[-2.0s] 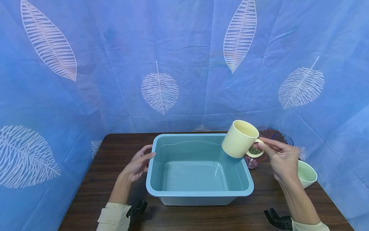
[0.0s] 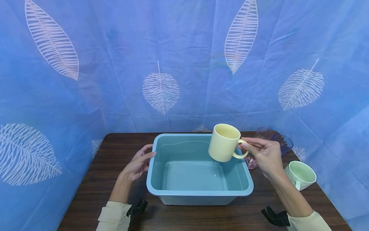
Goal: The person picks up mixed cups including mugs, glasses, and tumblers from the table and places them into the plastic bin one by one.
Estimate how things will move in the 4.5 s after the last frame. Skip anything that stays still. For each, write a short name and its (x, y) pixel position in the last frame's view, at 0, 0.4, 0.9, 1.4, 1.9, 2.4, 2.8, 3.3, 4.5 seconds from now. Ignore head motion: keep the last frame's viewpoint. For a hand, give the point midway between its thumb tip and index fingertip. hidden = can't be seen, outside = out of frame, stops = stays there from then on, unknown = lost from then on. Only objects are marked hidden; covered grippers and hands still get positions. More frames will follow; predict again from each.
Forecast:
pale yellow mug: (224, 143) (222, 143) (219, 141) (215, 140) (211, 139) (206, 138) (203, 137) (198, 138) (188, 142)
right hand: (246, 141) (244, 139) (241, 136) (237, 134) (231, 133) (226, 131) (223, 130) (218, 130) (205, 133)

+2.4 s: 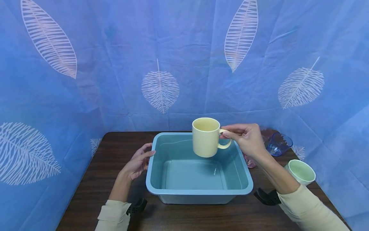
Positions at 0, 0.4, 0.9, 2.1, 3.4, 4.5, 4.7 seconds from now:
pale yellow mug: (206, 137) (202, 136) (197, 137) (188, 140) (179, 150) (173, 155) (172, 154)
right hand: (226, 130) (223, 129) (218, 129) (205, 132) (195, 142) (185, 148) (184, 148)

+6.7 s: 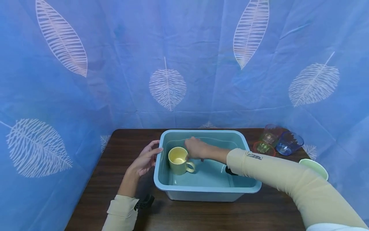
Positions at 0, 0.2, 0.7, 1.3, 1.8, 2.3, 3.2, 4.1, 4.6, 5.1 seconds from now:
right hand: (191, 157) (193, 153) (200, 145) (211, 140) (215, 141) (221, 141) (232, 136) (247, 136) (252, 138) (256, 140)

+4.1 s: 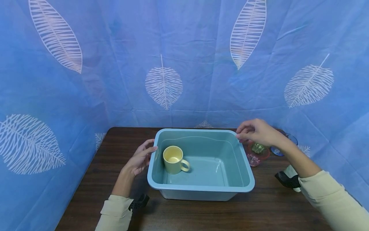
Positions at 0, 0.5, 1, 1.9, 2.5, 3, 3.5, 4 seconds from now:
right hand: (241, 136) (247, 138) (251, 139) (253, 143) (256, 146) (255, 146) (257, 146) (258, 148)

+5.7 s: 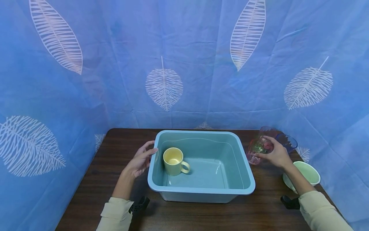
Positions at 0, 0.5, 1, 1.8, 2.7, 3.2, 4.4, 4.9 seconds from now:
pink translucent glass: (258, 150) (260, 145) (262, 141) (265, 140) (262, 140) (263, 139) (263, 134) (260, 132)
right hand: (264, 145) (266, 138) (270, 134) (273, 131) (272, 134) (273, 132) (276, 128) (274, 128)

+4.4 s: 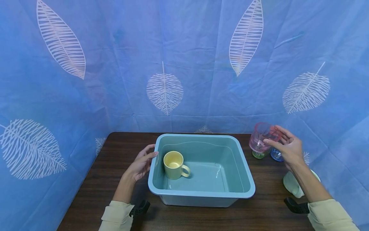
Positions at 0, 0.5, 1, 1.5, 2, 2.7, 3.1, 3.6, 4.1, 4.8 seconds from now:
pink translucent glass: (262, 137) (260, 135) (256, 136) (250, 137) (245, 137) (239, 139) (236, 139) (231, 143) (225, 149) (218, 151)
right hand: (275, 131) (273, 131) (269, 131) (263, 132) (257, 133) (249, 135) (247, 135) (241, 139) (235, 143) (226, 145)

